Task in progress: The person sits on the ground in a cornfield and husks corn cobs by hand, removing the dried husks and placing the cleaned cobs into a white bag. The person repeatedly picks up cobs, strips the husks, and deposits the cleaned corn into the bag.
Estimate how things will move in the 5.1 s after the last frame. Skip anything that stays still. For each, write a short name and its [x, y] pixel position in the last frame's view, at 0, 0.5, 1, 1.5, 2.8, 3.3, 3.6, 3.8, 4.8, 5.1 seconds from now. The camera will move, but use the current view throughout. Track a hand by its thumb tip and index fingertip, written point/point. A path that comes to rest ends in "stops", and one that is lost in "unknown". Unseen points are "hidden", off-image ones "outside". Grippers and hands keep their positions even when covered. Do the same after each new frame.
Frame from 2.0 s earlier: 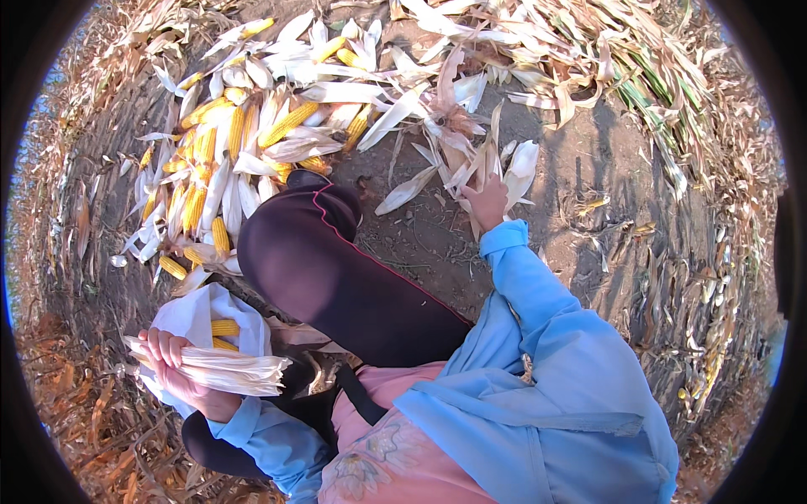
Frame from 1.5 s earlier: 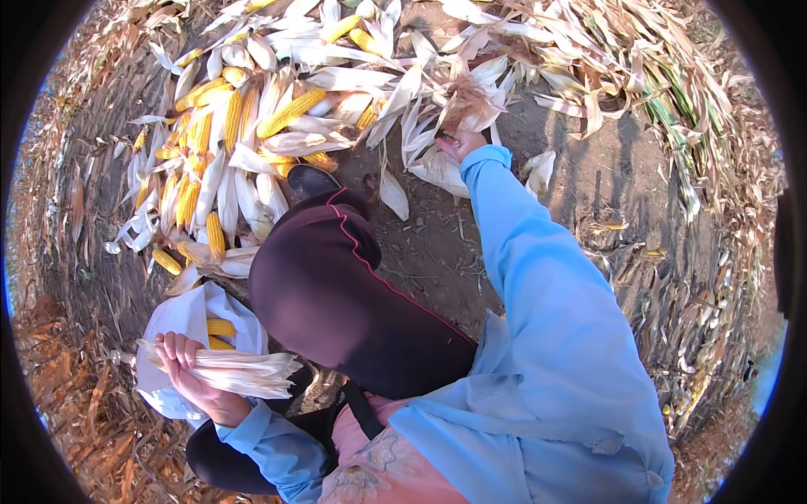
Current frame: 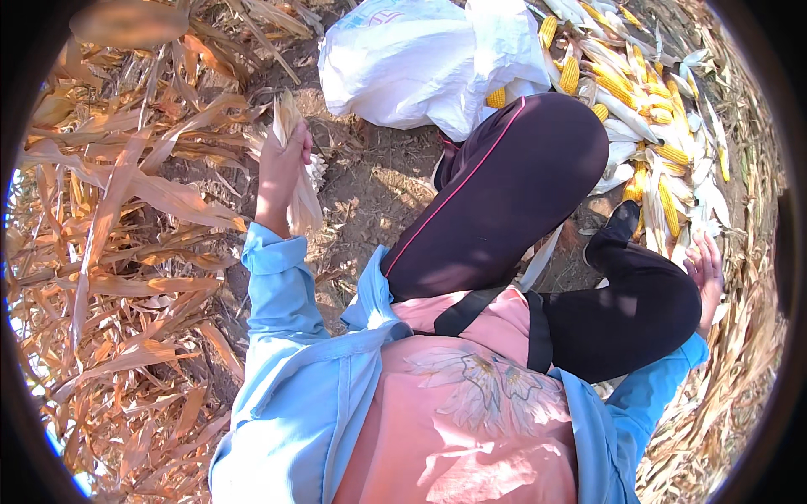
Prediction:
bundle of flat pale corn husks: [295, 164] [363, 212] [366, 214] hidden hidden hidden hidden hidden hidden hidden
large corn cob: hidden hidden hidden [648, 170] [588, 145] [620, 170] [633, 185] [631, 188] [639, 221] [641, 221]
left hand: [303, 124]/[308, 128] [372, 196]/[367, 190] [346, 137]/[348, 129] [627, 116]/[629, 111] [564, 168]/[550, 160] [584, 176]/[588, 169] [594, 185]/[603, 180] [591, 188]/[599, 179] [597, 223]/[600, 212] [591, 223]/[595, 201]
right hand: [706, 254]/[704, 236] [703, 249]/[692, 234] [688, 259]/[683, 245] [620, 176]/[617, 176] [555, 185]/[566, 176] [581, 194]/[593, 189] [612, 198]/[605, 190] [609, 200]/[604, 192] [649, 184]/[637, 181] [662, 203]/[653, 197]

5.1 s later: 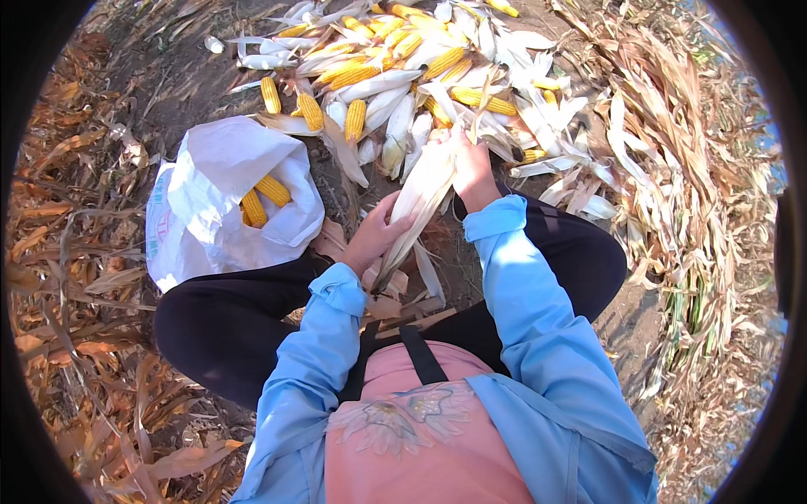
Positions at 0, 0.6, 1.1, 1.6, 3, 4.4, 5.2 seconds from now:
large corn cob: [422, 195] [429, 162] [405, 167] [384, 181] [395, 203] [353, 171] [444, 164]
whole white corn husk: hidden hidden hidden hidden hidden [425, 203] [377, 211]
left hand: [415, 218]/[406, 192] [368, 188]/[375, 192] [336, 193]/[345, 183] [322, 192]/[329, 179] [392, 186]/[387, 182] [282, 136]/[288, 137] [323, 160]/[331, 166]
right hand: [459, 123]/[446, 129] [507, 138]/[502, 137] [492, 143]/[483, 141] [479, 147]/[467, 150] [399, 191]/[408, 190] [456, 230]/[463, 213] [435, 158]/[426, 153]

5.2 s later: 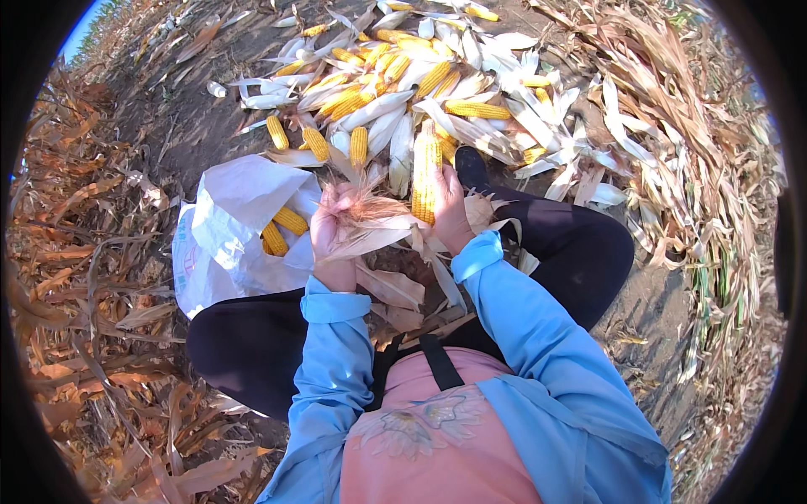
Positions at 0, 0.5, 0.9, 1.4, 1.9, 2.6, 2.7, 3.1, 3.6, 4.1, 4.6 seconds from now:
large corn cob: [427, 174] [446, 156] [415, 176] [404, 198] hidden hidden hidden hidden hidden hidden hidden
whole white corn husk: [385, 229] [407, 247] [424, 278] [451, 292] [432, 310] [410, 240] [418, 231] [647, 101] [613, 120] stops
slender corn cob with tan husk: [487, 139] [487, 139] [487, 139] [487, 139] [487, 139] [487, 139] [487, 139] [487, 139] [487, 139] [469, 144] [452, 189]
left hand: [327, 188]/[335, 193] [391, 211]/[396, 208] [441, 238]/[437, 234] [451, 256]/[445, 254] [430, 240]/[431, 236] [384, 205]/[397, 204] [383, 201]/[404, 196] [386, 203]/[401, 196] [394, 210]/[403, 210] [395, 213]/[402, 213] [447, 206]/[441, 178]
right hand: [429, 171]/[421, 168] [464, 136]/[442, 139] [427, 156]/[411, 163] [384, 178]/[384, 192] [307, 227]/[301, 211] [424, 237]/[416, 207] [436, 225]/[433, 199] [667, 120]/[685, 130] [505, 138]/[505, 122] [488, 154]/[488, 154] [473, 187]/[476, 181]

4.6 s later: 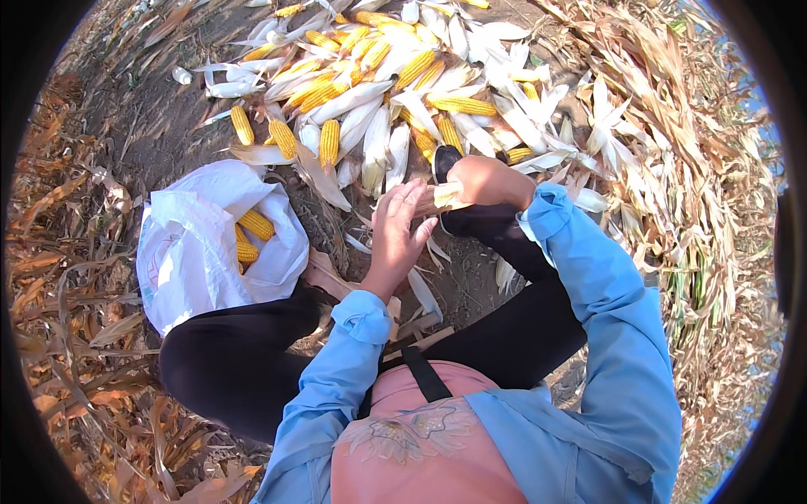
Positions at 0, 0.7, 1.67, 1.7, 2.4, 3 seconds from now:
slender corn cob with tan husk: [435, 199] [406, 241] [388, 228] [387, 227] [447, 175] [431, 188]
left hand: [429, 220]/[424, 190] [404, 224]/[401, 223] [370, 208]/[380, 206] [367, 208]/[376, 205] [305, 220]/[306, 225] [391, 214]/[383, 207]
right hand: [457, 197]/[461, 190] [405, 214]/[421, 218] [414, 203]/[417, 202] [416, 199]/[418, 198] [493, 138]/[500, 134] [463, 147]/[466, 152]

